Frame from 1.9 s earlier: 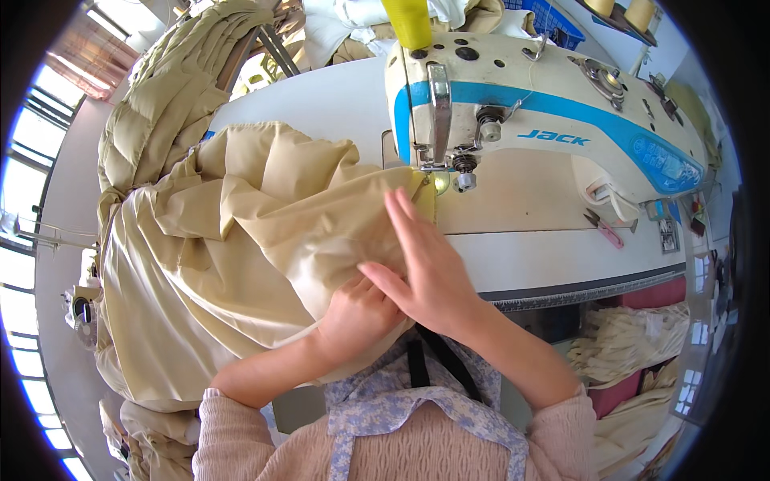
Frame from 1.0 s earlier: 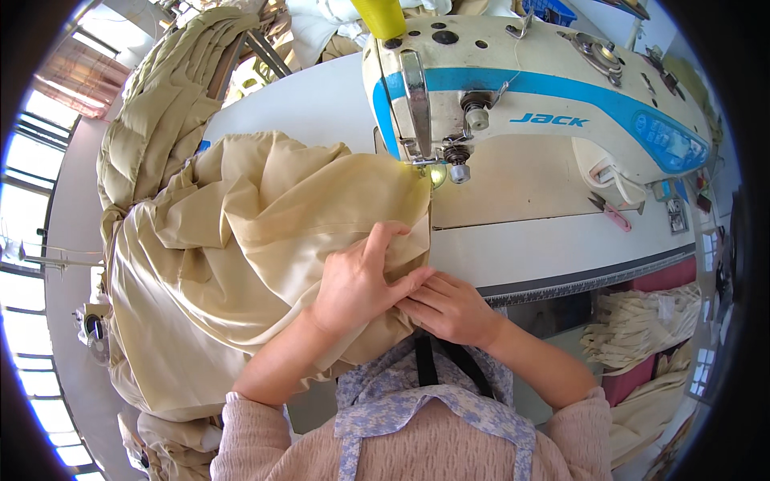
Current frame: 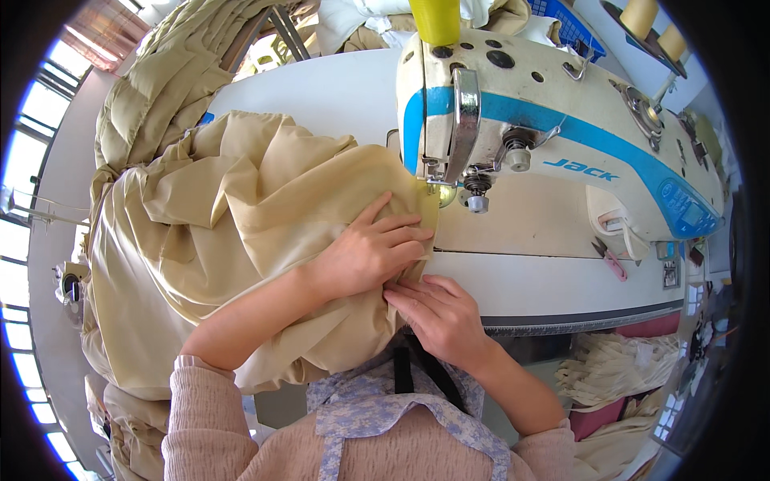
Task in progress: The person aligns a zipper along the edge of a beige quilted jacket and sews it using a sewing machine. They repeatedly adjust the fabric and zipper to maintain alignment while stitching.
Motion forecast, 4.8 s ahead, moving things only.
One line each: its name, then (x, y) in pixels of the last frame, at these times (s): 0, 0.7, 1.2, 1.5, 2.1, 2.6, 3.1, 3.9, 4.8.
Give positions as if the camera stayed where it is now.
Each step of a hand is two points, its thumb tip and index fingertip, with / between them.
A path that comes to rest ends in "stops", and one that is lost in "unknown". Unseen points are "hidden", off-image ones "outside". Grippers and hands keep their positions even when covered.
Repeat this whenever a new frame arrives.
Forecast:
beige quilted jacket: (253, 240) (236, 236) (206, 258) (185, 271) (130, 189) (198, 179) (174, 181) (223, 195) (233, 206)
left hand: (401, 264)/(411, 252) (420, 221)/(431, 206) (306, 212)/(300, 205) (116, 277)/(85, 282) (97, 257)/(98, 248) (175, 173)/(175, 186) (232, 263)/(218, 196) (233, 141)/(224, 114) (194, 346)/(216, 326)
right hand: (407, 310)/(393, 292) (430, 264)/(414, 252) (412, 287)/(429, 242) (343, 291)/(337, 254) outside (280, 250)/(262, 233) (326, 141)/(324, 115) (356, 206)/(346, 207) (377, 220)/(374, 208)

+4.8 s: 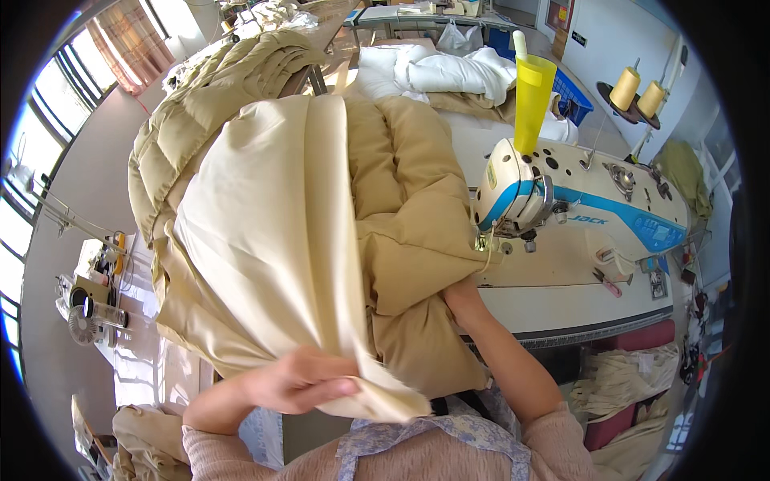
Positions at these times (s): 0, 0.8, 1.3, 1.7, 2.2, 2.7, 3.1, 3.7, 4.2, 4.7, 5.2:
beige quilted jacket: (331, 247) (332, 237) (355, 260) (351, 270) (389, 300) (373, 256) (370, 246) (341, 241) (338, 242) (340, 247) (340, 250)
left hand: (326, 359)/(341, 343) (327, 202)/(357, 216) (272, 195)/(322, 195) (270, 129)/(324, 127) (257, 72)/(280, 87) (506, 321)/(518, 296) (493, 272)/(483, 263) (442, 260)/(434, 255) (447, 269)/(439, 263) stops
right hand: (435, 267)/(427, 258) (447, 283)/(425, 270) (359, 360)/(351, 327) (345, 327)/(332, 270) (427, 406)/(405, 383) (494, 330)/(491, 319) (510, 320)/(505, 331) (451, 320)/(463, 328) (468, 318)/(476, 328) (478, 322)/(488, 332) (485, 328)/(499, 329)

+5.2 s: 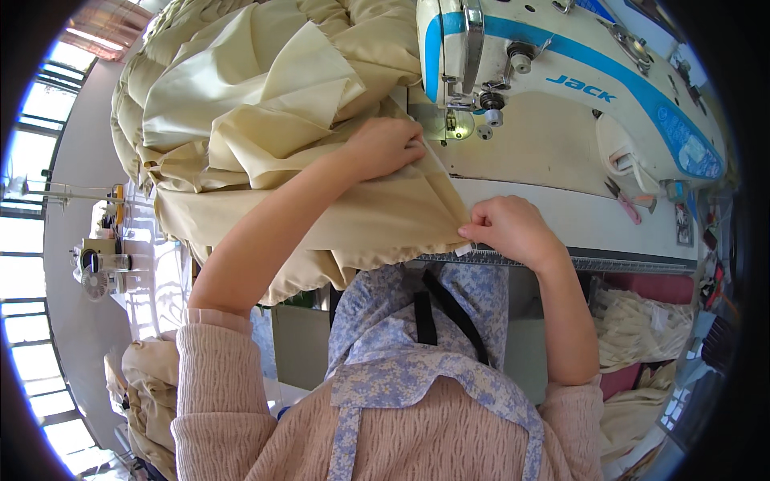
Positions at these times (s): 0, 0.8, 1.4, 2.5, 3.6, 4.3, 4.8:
beige quilted jacket: (283, 144) (280, 138) (284, 111) (290, 112) (293, 101) stops
left hand: (420, 153)/(411, 148) (417, 154)/(407, 144) (434, 103)/(435, 91) (428, 182)/(446, 153) (434, 170)/(442, 159) (435, 169)/(448, 156) (428, 180)/(447, 166)
right hand: (462, 232)/(482, 236) (462, 235)/(470, 210) (452, 189)/(450, 149) (470, 173)/(461, 152) (462, 191)/(454, 173) (467, 197)/(454, 177) (468, 203)/(451, 179)

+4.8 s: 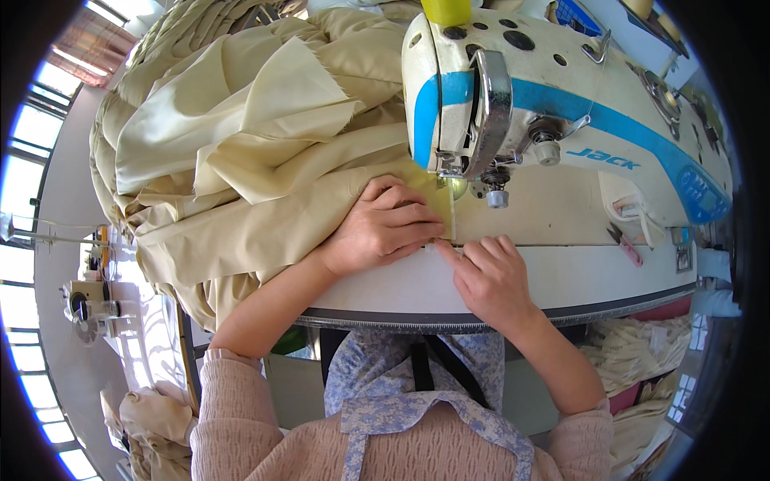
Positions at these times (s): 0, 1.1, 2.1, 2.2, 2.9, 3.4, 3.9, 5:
beige quilted jacket: (265, 162) (258, 150) (231, 164) (231, 165) (215, 229) (189, 230) (169, 269) (148, 316)
left hand: (417, 243)/(438, 229) (416, 200)/(433, 190) (346, 185)/(340, 158) (286, 247)/(291, 224) (232, 316)/(240, 306) (83, 242)/(80, 239) (132, 158)/(131, 138) (83, 223)/(105, 213)
right hand: (462, 265)/(442, 242) (471, 213)/(452, 194) (491, 215)/(485, 208) (466, 219)/(462, 200) (299, 414)/(284, 402) (253, 279)/(258, 267) (265, 234)/(277, 218) (207, 370)/(208, 273)

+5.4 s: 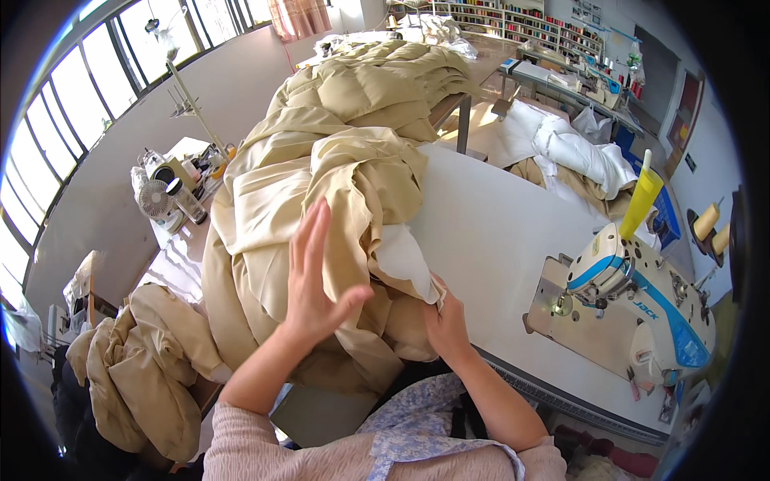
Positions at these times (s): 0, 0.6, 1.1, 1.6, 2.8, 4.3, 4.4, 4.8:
beige quilted jacket: (319, 253) (418, 244) (421, 268) (450, 268) (458, 273) (443, 291) (440, 291) (486, 255)
left hand: (376, 275)/(331, 205) (370, 8)/outside (532, 239)/(549, 218) (535, 304)/(547, 294) (525, 302)/(541, 298) (356, 254)/(345, 220) (360, 242)/(350, 213) (470, 104)/(469, 94)
right hand: (426, 299)/(425, 267) (519, 310)/(527, 264) (525, 374)/(530, 349) (503, 379)/(498, 361) (492, 385)/(487, 367) (487, 433)/(479, 424) (487, 433)/(479, 424) (462, 419)/(460, 409)

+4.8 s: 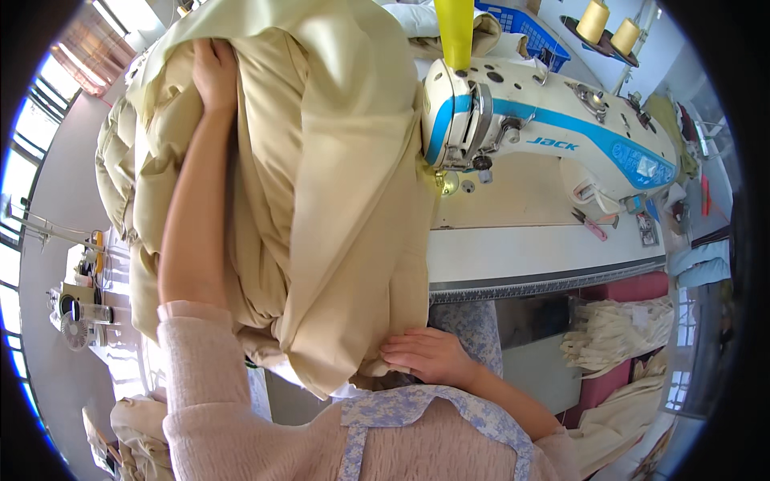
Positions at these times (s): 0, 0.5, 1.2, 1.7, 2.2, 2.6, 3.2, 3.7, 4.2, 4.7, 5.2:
beige quilted jacket: (295, 192) (292, 205) (274, 232) (274, 235) (283, 223) (293, 205) stops
cream zipper: hidden hidden hidden hidden hidden hidden (588, 364) (562, 358) (556, 361) (494, 320) (404, 333)
left hand: (214, 53)/(211, 44) (405, 257)/(422, 239) (376, 283)/(396, 256) (385, 299)/(409, 273) (387, 293)/(410, 270) (383, 283)/(405, 264) (401, 295)/(422, 279) (516, 374)/(509, 374) (522, 337)/(538, 322) (500, 321)/(509, 299) (378, 306)/(369, 301)
right hand: (399, 363)/(388, 356) (427, 361)/(416, 358) (439, 359)/(426, 355) (434, 352)/(425, 348) (466, 336)/(459, 325) (580, 360)/(576, 359) (573, 368)/(559, 370) (493, 383)/(491, 380) (537, 368)/(531, 365) (506, 343)/(497, 334) (422, 359)/(375, 359)

